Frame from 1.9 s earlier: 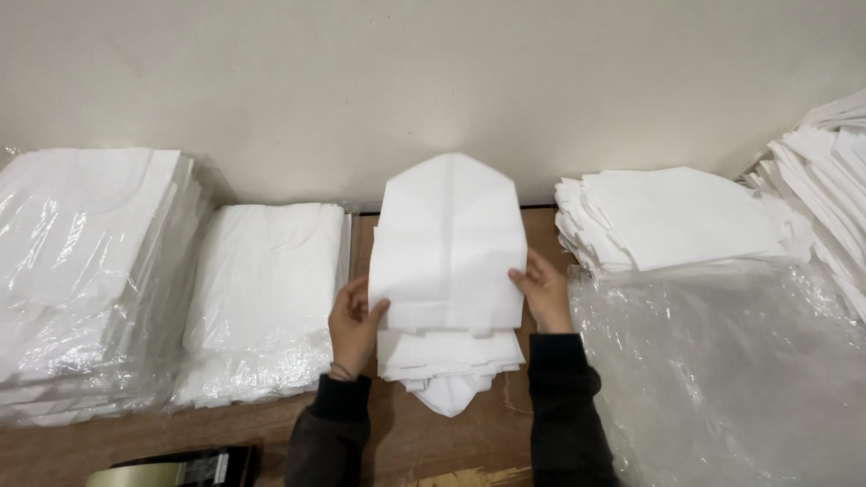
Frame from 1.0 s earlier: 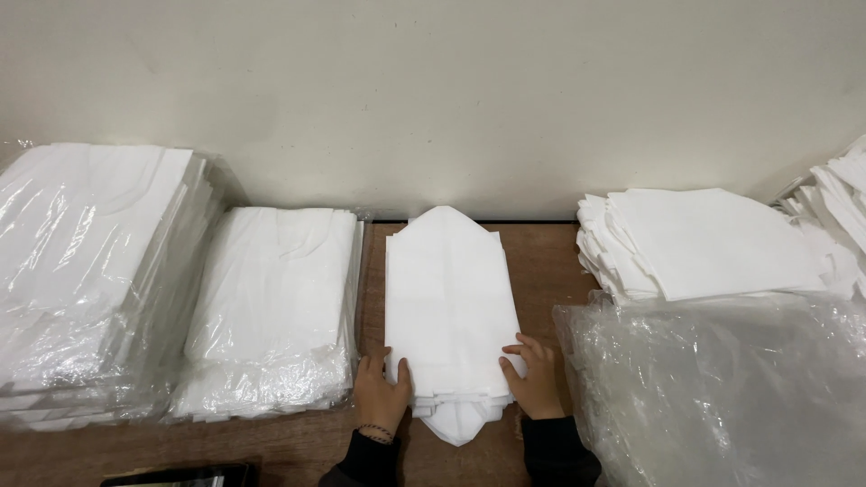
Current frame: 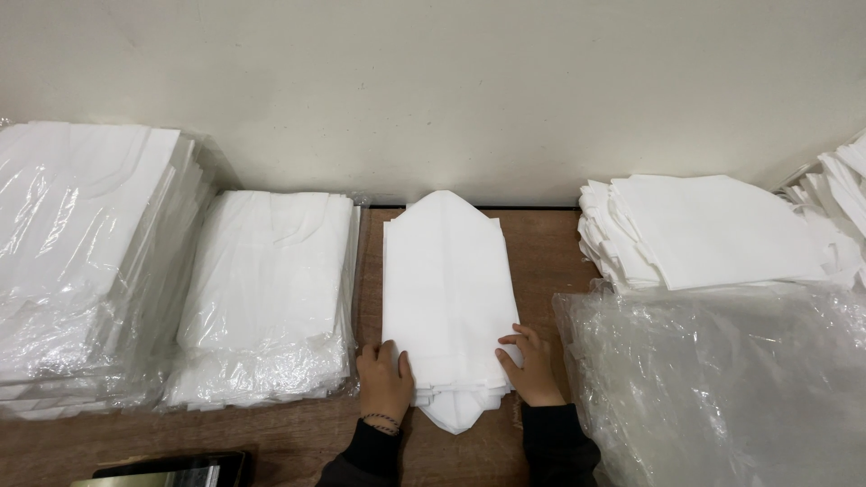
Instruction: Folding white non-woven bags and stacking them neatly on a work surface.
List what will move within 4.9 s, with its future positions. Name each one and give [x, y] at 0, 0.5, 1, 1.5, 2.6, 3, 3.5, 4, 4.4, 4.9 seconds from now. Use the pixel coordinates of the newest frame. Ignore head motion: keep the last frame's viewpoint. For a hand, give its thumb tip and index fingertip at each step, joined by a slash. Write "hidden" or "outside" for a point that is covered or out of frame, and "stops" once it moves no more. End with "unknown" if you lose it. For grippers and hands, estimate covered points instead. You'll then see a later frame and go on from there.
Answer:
white non-woven bag: [713, 231] [713, 231] [713, 231] [713, 231] [722, 220] [707, 221] [688, 232] [679, 237] [690, 235] [653, 225]
left hand: [403, 355]/[394, 342] [403, 355]/[399, 354] [402, 354]/[399, 361] [468, 249]/[457, 243] [686, 261]/[673, 265] [705, 276]/[692, 274] [626, 228]/[605, 213] [593, 234]/[583, 225] [627, 245]/[605, 227] [560, 232]/[558, 221]
right hand: [500, 352]/[499, 344] [501, 352]/[499, 345] [501, 352]/[499, 343] [575, 266]/[578, 254] [723, 264]/[704, 276] [717, 256]/[701, 271] [717, 289]/[726, 287] [725, 287]/[733, 292] [745, 271]/[767, 267] [730, 222]/[763, 195]

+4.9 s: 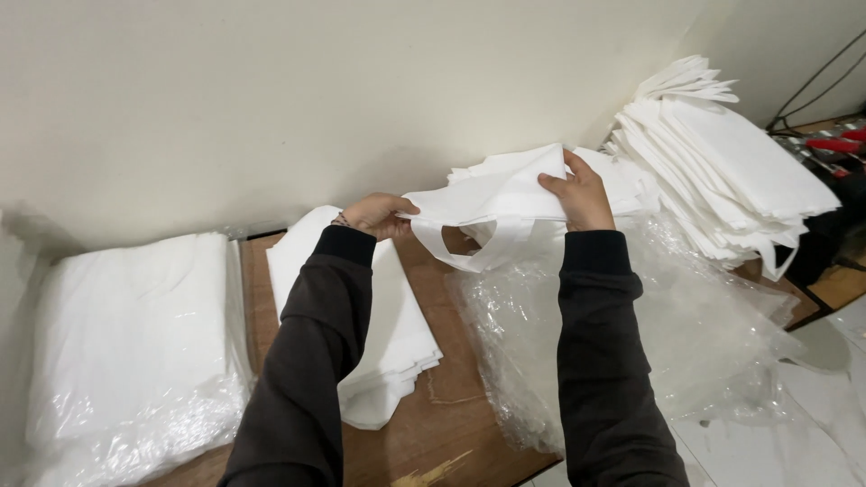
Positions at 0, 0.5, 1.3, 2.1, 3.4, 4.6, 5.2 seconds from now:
white non-woven bag: [492, 192] [354, 172] [330, 291] [335, 302] stops
white non-woven bag: [616, 187] [616, 187] [616, 187] [616, 187] [550, 189] [528, 191] [485, 243]
left hand: [421, 215]/[419, 207] [295, 253]/[282, 235] [298, 376]/[277, 355] [329, 382]/[299, 369] [488, 250]/[484, 249] [485, 202]/[463, 215] [440, 240]/[398, 234]
right hand: [541, 176]/[561, 151] [422, 209]/[442, 172] [403, 307]/[415, 279] [403, 331]/[405, 316] [552, 227]/[562, 233] [578, 217]/[562, 231] [577, 251]/[567, 248]

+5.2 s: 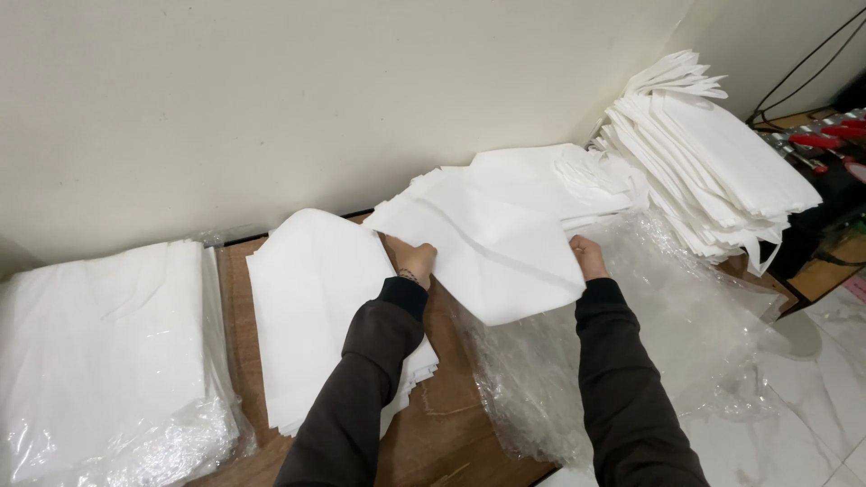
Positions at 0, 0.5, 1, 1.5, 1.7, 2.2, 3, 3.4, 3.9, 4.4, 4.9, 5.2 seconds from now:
white non-woven bag: [480, 243] [412, 237] [360, 283] [332, 333] [336, 335] [337, 322] stops
white non-woven bag: [548, 179] [548, 179] [548, 179] [548, 179] [548, 179] [548, 179] [548, 179] [548, 179] [548, 179] [548, 179] [548, 179] [565, 179]
left hand: [435, 242]/[389, 235] [338, 208]/[323, 147] [221, 308]/[201, 220] [266, 291]/[239, 268] [272, 297]/[242, 282] [278, 287]/[268, 283] [274, 290]/[256, 285] [276, 292]/[257, 287] [274, 293]/[255, 289] [378, 198]/[377, 194] [526, 229]/[523, 217] [527, 234]/[522, 232]
right hand: [572, 248]/[561, 245] [524, 231]/[493, 233] [479, 267]/[487, 189] [368, 254]/[363, 237] [359, 282]/[373, 251] [367, 269]/[377, 254] [361, 269]/[369, 256] [364, 269]/[373, 256] [367, 272]/[376, 256] [469, 199]/[472, 200] [552, 232]/[547, 236] [555, 221]/[546, 234]

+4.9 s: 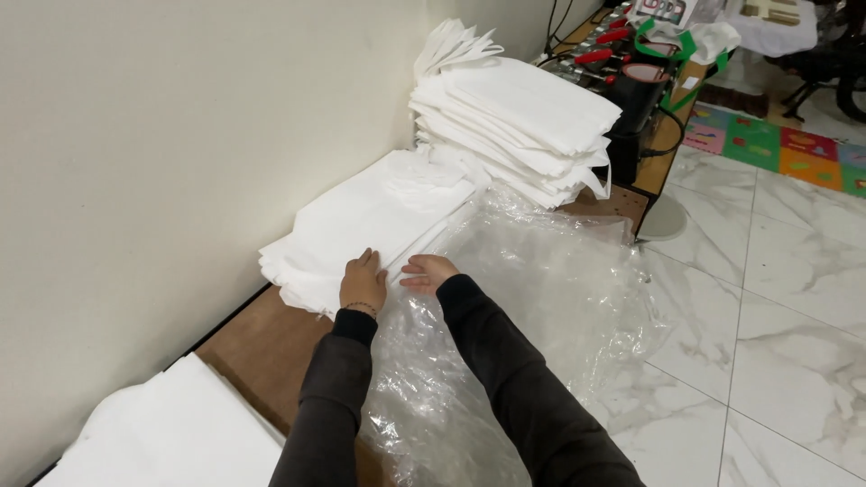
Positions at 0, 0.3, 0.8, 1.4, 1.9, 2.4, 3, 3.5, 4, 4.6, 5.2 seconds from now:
white non-woven bag: [379, 216] [378, 219] [360, 272] [324, 369] outside outside outside outside outside stops
left hand: [383, 270]/[376, 256] [389, 271]/[385, 269] [350, 273]/[340, 276] [247, 401]/[237, 385] outside outside outside outside outside [119, 480]/outside [338, 275]/[338, 272]
right hand: [411, 258]/[412, 260] [407, 247]/[410, 258] [406, 272]/[416, 260] [377, 297]/[379, 268] [185, 414]/[184, 356] [248, 446]/[259, 410] [259, 449]/[268, 420] [266, 447]/[274, 419] [267, 444]/[273, 423] [264, 369]/[267, 356] [404, 259]/[403, 254]

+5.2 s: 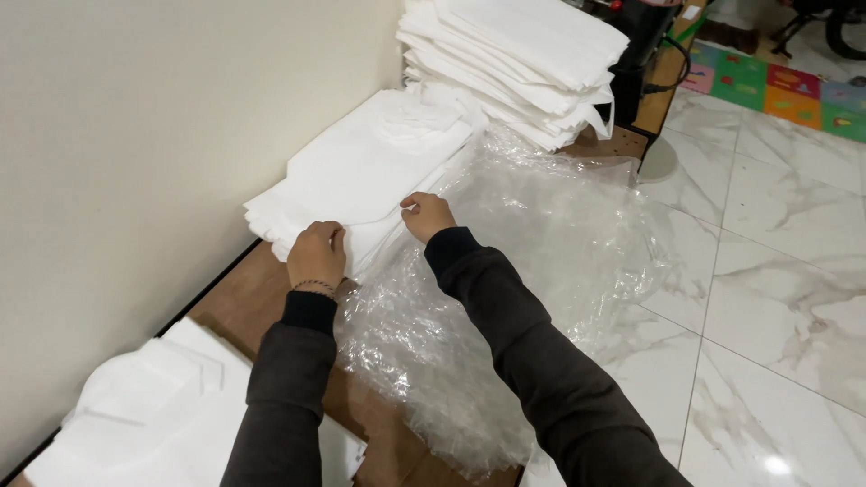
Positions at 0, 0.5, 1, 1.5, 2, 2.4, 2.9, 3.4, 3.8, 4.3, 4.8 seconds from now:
white non-woven bag: [372, 162] [373, 166] [378, 195] [364, 233] [243, 289] [175, 386] [248, 430] [257, 422] [262, 416] [264, 411] [171, 423]
left hand: [339, 233]/[338, 230] [383, 238]/[371, 231] [391, 227]/[379, 225] [313, 274]/[299, 269] [180, 412]/[153, 406] outside outside outside outside outside outside
right hand: [407, 213]/[405, 208] [411, 202]/[409, 214] [427, 219]/[437, 211] [425, 241]/[428, 221] [320, 294]/[313, 260] [242, 402]/[235, 357] [289, 418]/[293, 386] [298, 411]/[304, 381] [299, 415]/[307, 385] [303, 409]/[311, 380] [281, 388]/[291, 365]

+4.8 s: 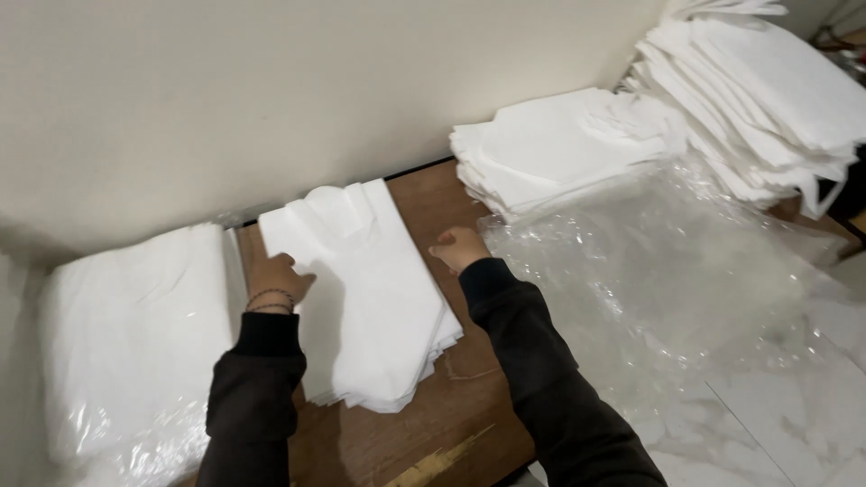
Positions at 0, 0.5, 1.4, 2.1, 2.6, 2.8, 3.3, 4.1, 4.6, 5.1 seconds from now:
white non-woven bag: [568, 135] [568, 135] [572, 136] [545, 171] [537, 179] [532, 182] [455, 173] [340, 267] [357, 292] [359, 294]
left hand: [308, 273]/[291, 263] [470, 164]/[471, 163] [548, 190]/[545, 190] [501, 176]/[480, 166] [476, 170]/[466, 174] [482, 175]/[465, 177] [380, 192]/[372, 192] [285, 336]/[284, 339] [307, 345]/[297, 352] [307, 346]/[298, 352]
right hand: [433, 250]/[442, 242] [573, 190]/[577, 187] [590, 187]/[584, 197] [593, 200]/[600, 203] [592, 201]/[597, 201] [587, 204]/[592, 201] [520, 199]/[521, 185] [404, 256]/[407, 240] [411, 279]/[423, 269] [415, 282]/[424, 272]

